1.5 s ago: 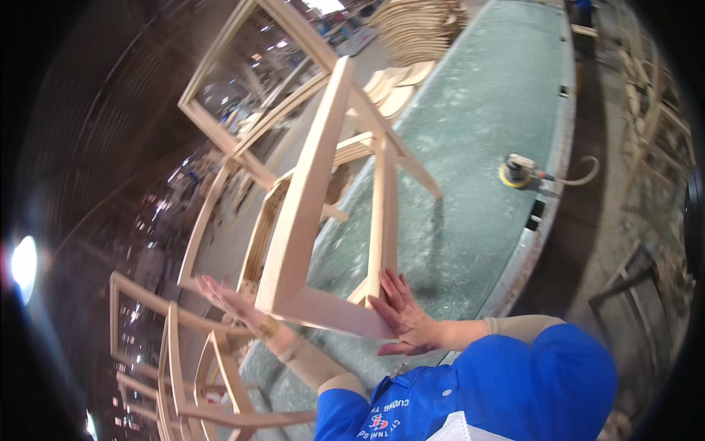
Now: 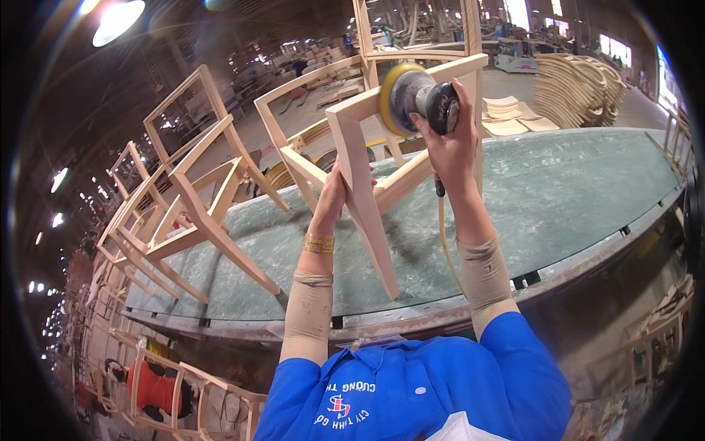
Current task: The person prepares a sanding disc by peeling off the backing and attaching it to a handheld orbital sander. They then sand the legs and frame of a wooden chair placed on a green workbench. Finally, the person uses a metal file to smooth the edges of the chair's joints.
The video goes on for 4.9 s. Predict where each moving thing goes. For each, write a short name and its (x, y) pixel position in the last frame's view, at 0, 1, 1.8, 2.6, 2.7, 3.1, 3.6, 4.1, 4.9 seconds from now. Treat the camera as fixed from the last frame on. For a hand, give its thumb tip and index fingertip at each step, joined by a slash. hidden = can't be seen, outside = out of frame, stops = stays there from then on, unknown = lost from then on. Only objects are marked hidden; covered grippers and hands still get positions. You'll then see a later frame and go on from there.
orbital sander with yellow pad: (416, 101) (442, 84) (444, 95) (394, 82) (422, 72) (409, 81) (398, 80) (528, 193) (546, 228)
left hand: (337, 155)/(366, 164) (340, 158)/(369, 166) (338, 158)/(369, 165) (332, 166)/(362, 171) (333, 164)/(362, 170) (331, 163)/(361, 172) (334, 163)/(363, 170) (268, 268)/(277, 264) (283, 129)/(275, 130)
right hand: (419, 114)/(460, 83) (430, 96)/(472, 74) (432, 109)/(474, 88) (397, 104)/(439, 62) (416, 89)/(461, 54) (408, 103)/(449, 62) (405, 111)/(433, 63) (531, 188)/(547, 176) (356, 196)/(399, 147)

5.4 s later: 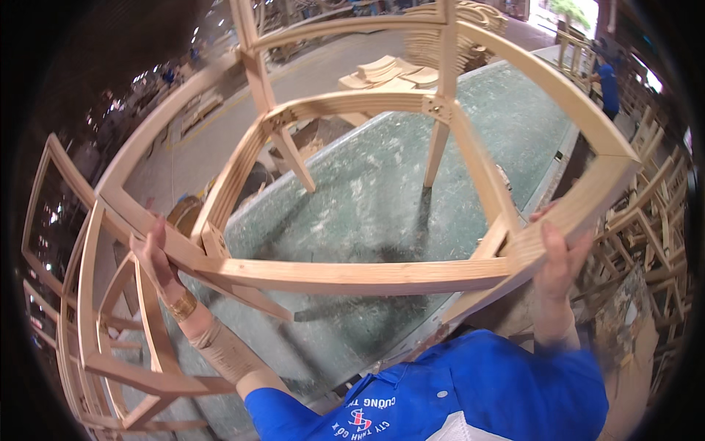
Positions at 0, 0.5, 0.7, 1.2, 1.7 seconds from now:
wooden armchair frame: (352, 182) (350, 149) (350, 145) (380, 168) (372, 195)
orbital sander with yellow pad: (492, 181) (492, 181) (492, 181) (490, 180) (460, 204)
left hand: (157, 217)/(154, 212) outside (384, 5)/outside (418, 93)/(400, 79) (371, 133)/(366, 101)
right hand: (547, 231)/(568, 196) (476, 195)/(478, 190) (437, 199)/(430, 204) (486, 187)/(496, 166) (468, 202)/(462, 181)

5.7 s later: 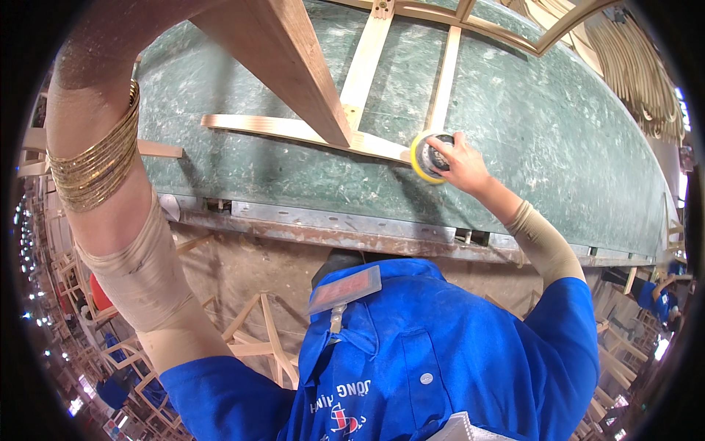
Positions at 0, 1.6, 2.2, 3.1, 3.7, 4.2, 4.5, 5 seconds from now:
wooden armchair frame: hidden hidden hidden (374, 51) (413, 49) (407, 50) (404, 50) (403, 58)
orbital sander with yellow pad: (434, 155) (429, 153) (437, 158) (437, 143) (449, 146) (447, 166) stops
right hand: (435, 168)/(426, 139) (431, 162)/(428, 133) (438, 169)/(435, 139) (439, 152)/(439, 122) (450, 156)/(447, 127) (453, 179)/(435, 152) (455, 178)/(435, 151) (453, 172)/(429, 149)

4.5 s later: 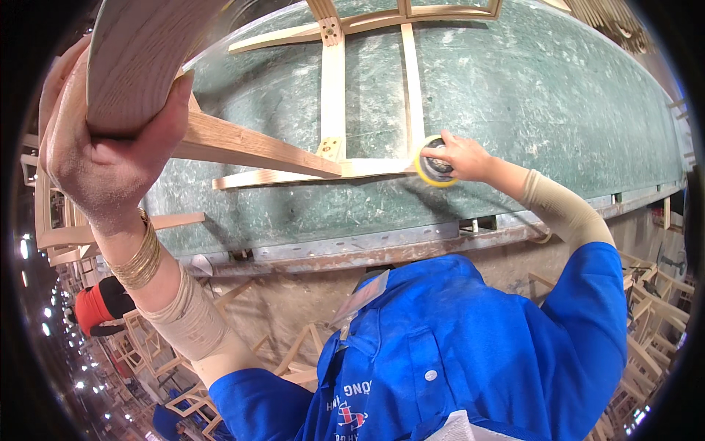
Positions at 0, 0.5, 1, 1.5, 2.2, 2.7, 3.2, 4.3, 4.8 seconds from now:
wooden armchair frame: (297, 110) (317, 106) (330, 104) (346, 104) (319, 117) (314, 120) (299, 129) (302, 115) (339, 99)
orbital sander with yellow pad: (437, 161) (432, 161) (421, 158) (406, 163) (385, 164) (383, 162) (430, 161) (422, 159) (466, 100)
left hand: (157, 86)/(125, 36) (148, 91)/(113, 53) (157, 90)/(121, 48) (161, 82)/(123, 42) (160, 77)/(123, 34) (158, 74)/(126, 38) (150, 80)/(116, 49) (159, 75)/(126, 36) (159, 84)/(121, 43)
right hand: (449, 173)/(420, 154) (445, 168)/(413, 155) (435, 169)/(402, 153) (423, 175)/(392, 159) (403, 175)/(373, 151) (398, 174)/(371, 151) (438, 171)/(418, 149) (433, 167)/(413, 144) (469, 106)/(482, 73)

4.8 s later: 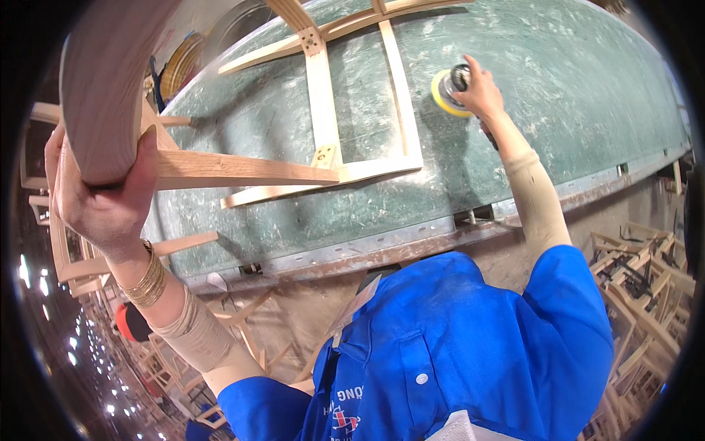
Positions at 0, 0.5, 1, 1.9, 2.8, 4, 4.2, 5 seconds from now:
wooden armchair frame: (286, 121) (443, 170) (443, 170) (443, 170) (443, 170) (344, 208) (336, 199) (324, 184)
orbital sander with yellow pad: (454, 88) (511, 247) (478, 379) (475, 434) (476, 438) hidden hidden hidden
flat metal file: hidden hidden (487, 423) (487, 423) (495, 413) (417, 158) (413, 157) (410, 158)
left hand: (141, 133)/(101, 108) (384, 202)/(393, 176) (419, 165)/(443, 140) (398, 248)/(401, 228) (412, 275)/(413, 262) (279, 134)/(233, 131) (279, 137)/(233, 133) (278, 139)/(236, 137)
right hand: (457, 93)/(465, 58) (501, 253)/(550, 251) (463, 388)/(495, 412) (478, 436)/outside (489, 415)/(494, 415) (430, 170)/(436, 171) stops

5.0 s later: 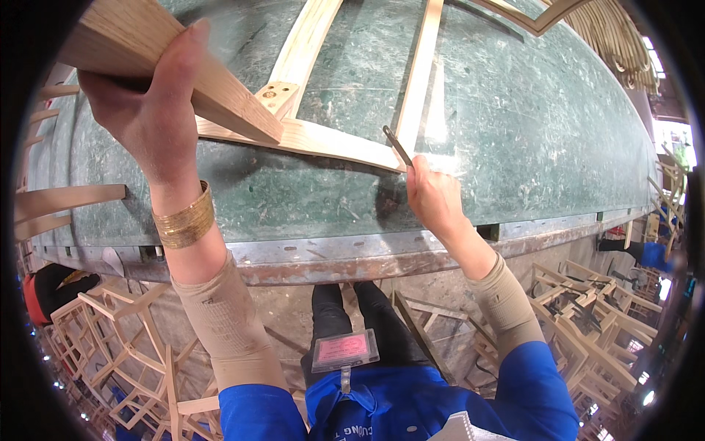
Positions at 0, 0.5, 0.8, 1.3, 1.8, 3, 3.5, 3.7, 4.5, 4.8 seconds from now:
wooden armchair frame: (278, 94) (275, 88) (277, 89) (278, 93) (295, 92) (297, 84) (306, 91) (313, 92) (397, 66) (390, 63)
flat metal file: (398, 147) (399, 149) (399, 148) (397, 147) (398, 147) (400, 150) (403, 156) (402, 156) (386, 158) (386, 159)
left hand: (192, 29)/(124, 22) (191, 35)/(125, 23) (184, 48)/(140, 29) (172, 54)/(158, 36) (179, 39)/(129, 34) (176, 41)/(129, 34) (175, 40)/(124, 31) (178, 38)/(124, 27) (138, 60)/(98, 45) (135, 61)/(92, 47)
right hand: (411, 170)/(418, 172) (416, 176)/(419, 178) (417, 174)/(421, 176) (417, 173)/(421, 175) (418, 173)/(421, 177) (416, 180)/(421, 182) (418, 185)/(424, 186) (418, 184)/(422, 185) (401, 199)/(404, 187) (403, 200)/(406, 187)

